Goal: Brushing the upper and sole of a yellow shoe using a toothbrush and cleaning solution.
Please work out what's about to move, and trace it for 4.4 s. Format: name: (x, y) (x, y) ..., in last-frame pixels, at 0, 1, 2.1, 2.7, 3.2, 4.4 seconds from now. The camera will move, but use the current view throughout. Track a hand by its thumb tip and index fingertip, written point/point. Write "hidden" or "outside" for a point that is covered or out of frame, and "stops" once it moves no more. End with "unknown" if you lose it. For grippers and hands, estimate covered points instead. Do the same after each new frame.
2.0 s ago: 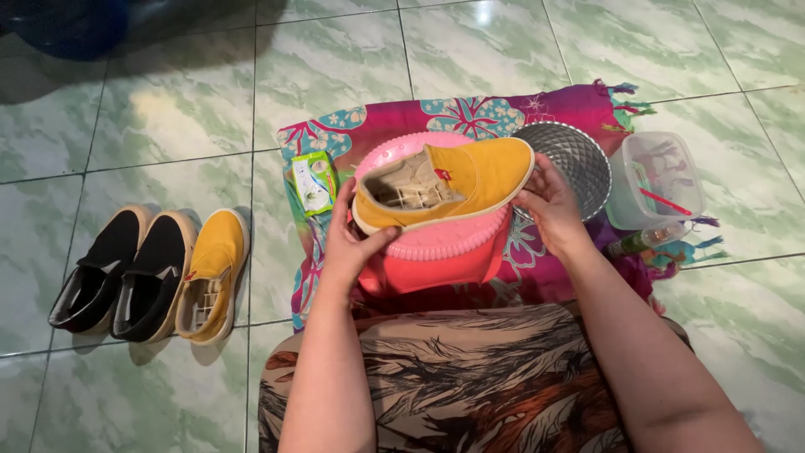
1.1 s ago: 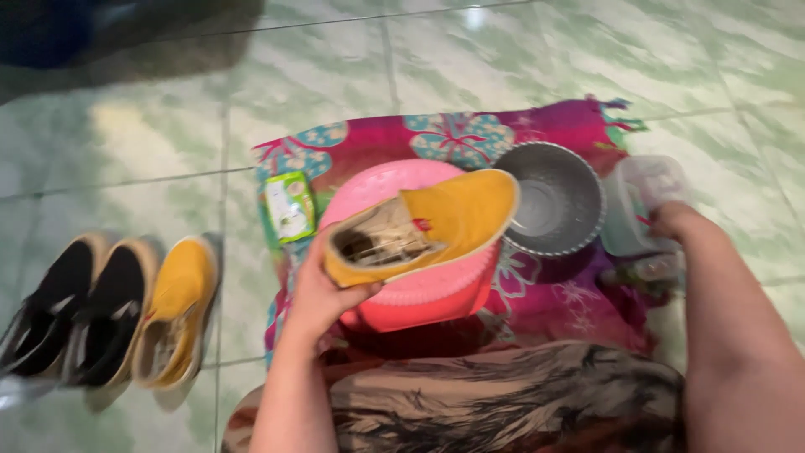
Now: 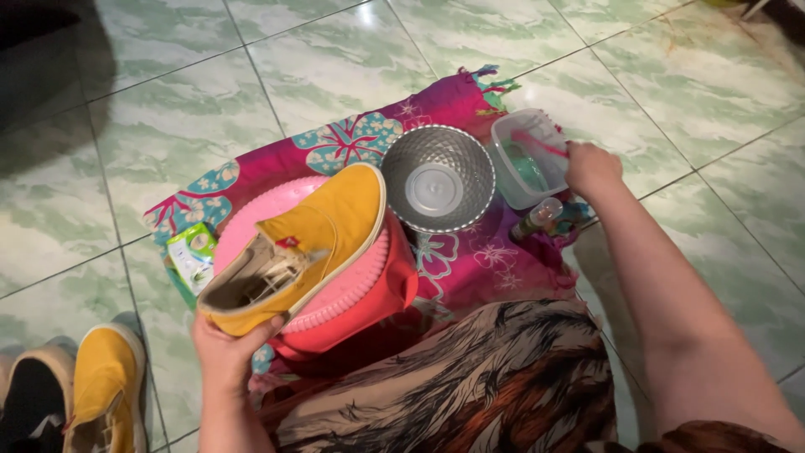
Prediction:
yellow slip-on shoe: (299, 249) (382, 210) (386, 211) (385, 213) (392, 221) (404, 223)
pink toothbrush: (545, 146) (397, 240) (430, 233) (477, 204) (494, 195) (461, 198)
left hand: (282, 319)/(247, 285) (353, 257)/(325, 240) (349, 251)/(329, 238) (350, 251)/(330, 237) (363, 272)/(334, 234) (380, 289)/(344, 226)
right hand: (584, 175)/(567, 156) (435, 251)/(427, 240) (462, 239)/(456, 232) (500, 219)/(493, 211) (518, 218)/(512, 211) (493, 218)/(488, 215)

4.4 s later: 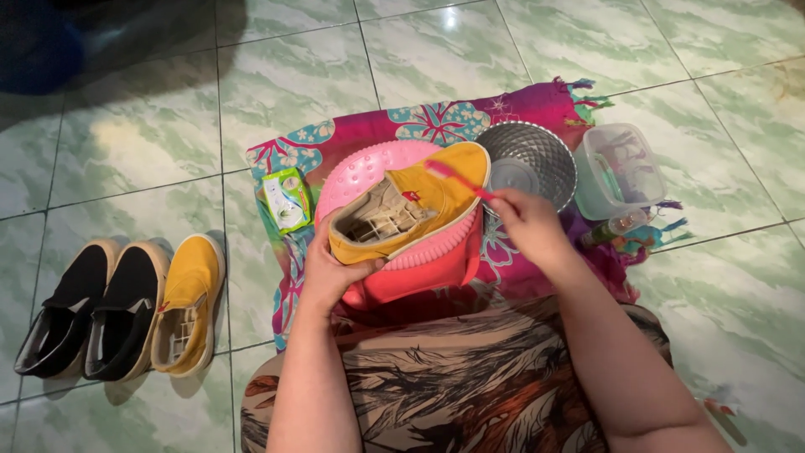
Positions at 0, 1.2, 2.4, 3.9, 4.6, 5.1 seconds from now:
yellow slip-on shoe: (411, 204) (405, 194) (398, 188) (394, 188) (400, 192) (408, 200)
pink toothbrush: (464, 182) (468, 199) (493, 169) (464, 186) (457, 195) (487, 175)
left hand: (389, 267)/(353, 207) (361, 233)/(350, 214) (346, 223)/(342, 214) (343, 223)/(344, 219) (356, 233)/(345, 215) (368, 246)/(348, 212)
right hand: (495, 201)/(489, 198) (492, 208)/(491, 199) (513, 189)/(509, 183) (489, 200)/(488, 194) (488, 207)/(484, 202) (513, 189)/(510, 189)

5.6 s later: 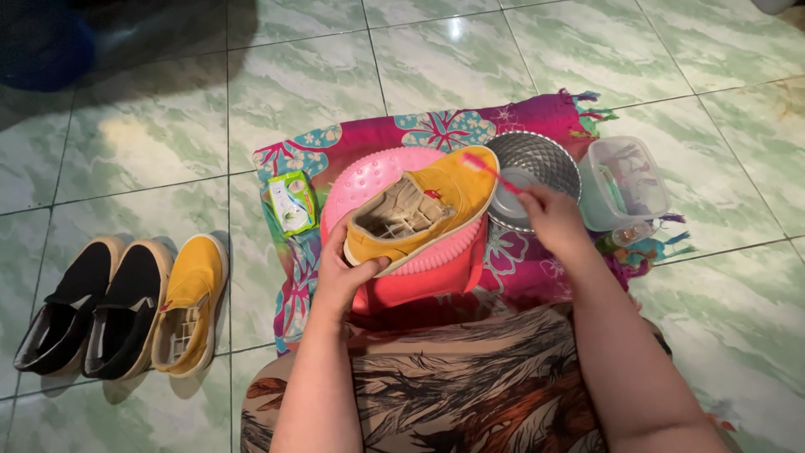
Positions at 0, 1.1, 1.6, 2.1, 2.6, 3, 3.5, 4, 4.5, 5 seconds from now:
pink toothbrush: (499, 179) hidden (625, 206) (641, 187) (500, 170) (518, 172) (504, 175) (489, 185) (460, 200) (472, 199)
left hand: (391, 261)/(363, 207) (394, 254)/(376, 209) (388, 262)/(369, 213) (394, 265)/(371, 207) (381, 237)/(360, 218) (386, 247)/(364, 222) (385, 253)/(362, 223) (391, 263)/(368, 226) (396, 268)/(371, 218) (399, 270)/(371, 216)
right hand: (521, 193)/(517, 193) (608, 177)/(600, 183) (651, 216)/(639, 215) (662, 218)/(650, 214) (529, 189)/(518, 177) (542, 193)/(539, 184) (531, 200)/(526, 190) (516, 207)/(509, 197) (493, 219)/(489, 212) (503, 218)/(495, 212)

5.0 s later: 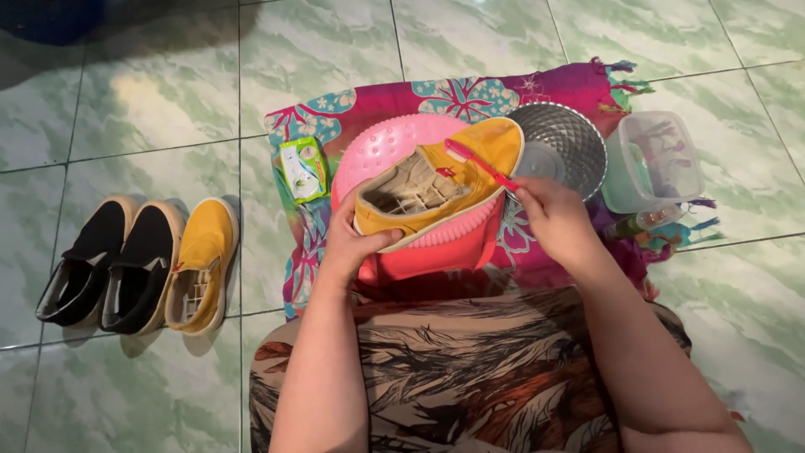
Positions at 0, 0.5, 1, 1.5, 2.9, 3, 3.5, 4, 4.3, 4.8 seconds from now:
yellow slip-on shoe: (439, 185) (438, 185) (438, 185) (430, 182) (425, 166) (426, 166) (429, 172) (436, 178) (445, 178) (464, 180)
pink toothbrush: (485, 167) (496, 159) (529, 147) (542, 140) (503, 151) (479, 174) (505, 168) (512, 159) (502, 164) (521, 151)
left hand: (404, 238)/(378, 180) (403, 239)/(377, 180) (400, 237)/(375, 181) (390, 221)/(371, 192) (374, 201)/(371, 188) (372, 201)/(371, 190) (376, 208)/(370, 191) (389, 221)/(375, 186) (427, 242)/(390, 179) (438, 247)/(409, 188)
right hand: (517, 188)/(509, 182) (529, 182)/(522, 177) (551, 172)/(545, 168) (574, 166)/(568, 159) (535, 173)/(528, 167) (509, 194)/(505, 188) (539, 189)/(531, 179) (542, 179)/(537, 173) (540, 188)/(530, 181) (550, 179)/(543, 169)

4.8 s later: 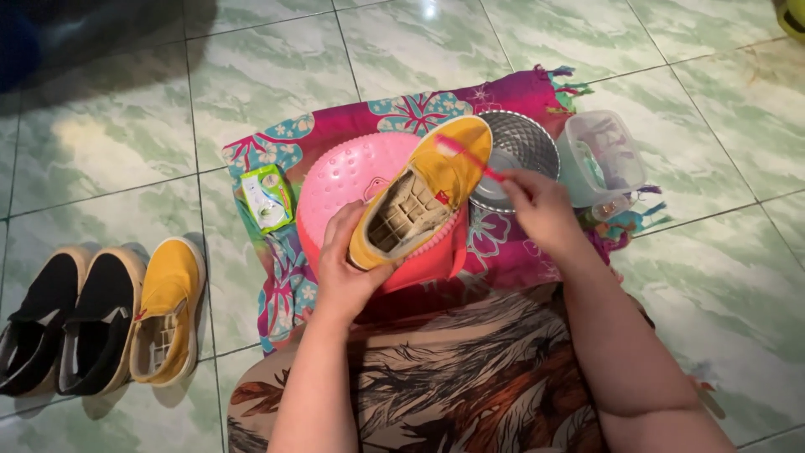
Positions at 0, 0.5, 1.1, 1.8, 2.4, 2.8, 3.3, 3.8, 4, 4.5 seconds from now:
yellow slip-on shoe: (421, 195) (435, 201) (439, 201) (409, 200) (407, 201) (405, 200) (397, 193) (388, 189) stops
pink toothbrush: (474, 161) (513, 149) (520, 143) (503, 153) (480, 184) (487, 172) (434, 206) (468, 169) (417, 208) (423, 199)
left hand: (404, 263)/(369, 208) (402, 266)/(389, 215) (404, 266)/(394, 218) (387, 257)/(348, 204) (382, 254)/(343, 203) (375, 249)/(339, 204) (364, 235)/(340, 212) (349, 223)/(337, 216) (345, 224)/(336, 217) (341, 225)/(333, 218)
right hand: (504, 185)/(497, 176) (541, 172)/(540, 162) (548, 171)/(543, 162) (529, 179)/(519, 171) (518, 206)/(505, 195) (521, 196)/(509, 187) (469, 220)/(458, 206) (496, 191)/(485, 181) (456, 218)/(446, 208) (460, 213)/(451, 203)

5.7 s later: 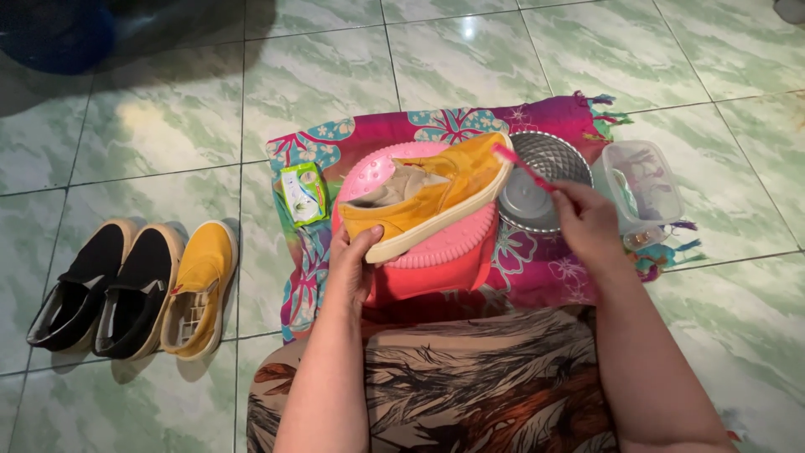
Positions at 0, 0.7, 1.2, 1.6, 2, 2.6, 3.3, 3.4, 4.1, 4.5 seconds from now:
pink toothbrush: (527, 170) (467, 205) (454, 213) (504, 172) (516, 167) (511, 169) (494, 189) (518, 171) (494, 192) (552, 177)
left hand: (383, 223)/(372, 212) (379, 219)/(371, 215) (365, 213)/(364, 218) (364, 214)/(364, 221) (363, 214)/(364, 221) (365, 213)/(361, 213) (363, 214)/(357, 212) (364, 216)/(357, 210) (377, 225)/(351, 196) (384, 232)/(357, 199)
right hand: (555, 193)/(548, 184) (500, 224)/(495, 213) (487, 231)/(482, 219) (529, 202)/(522, 192) (535, 195)/(529, 185) (536, 198)/(528, 187) (524, 211)/(516, 201) (543, 196)/(534, 188) (525, 212)/(518, 202) (572, 194)/(570, 191)

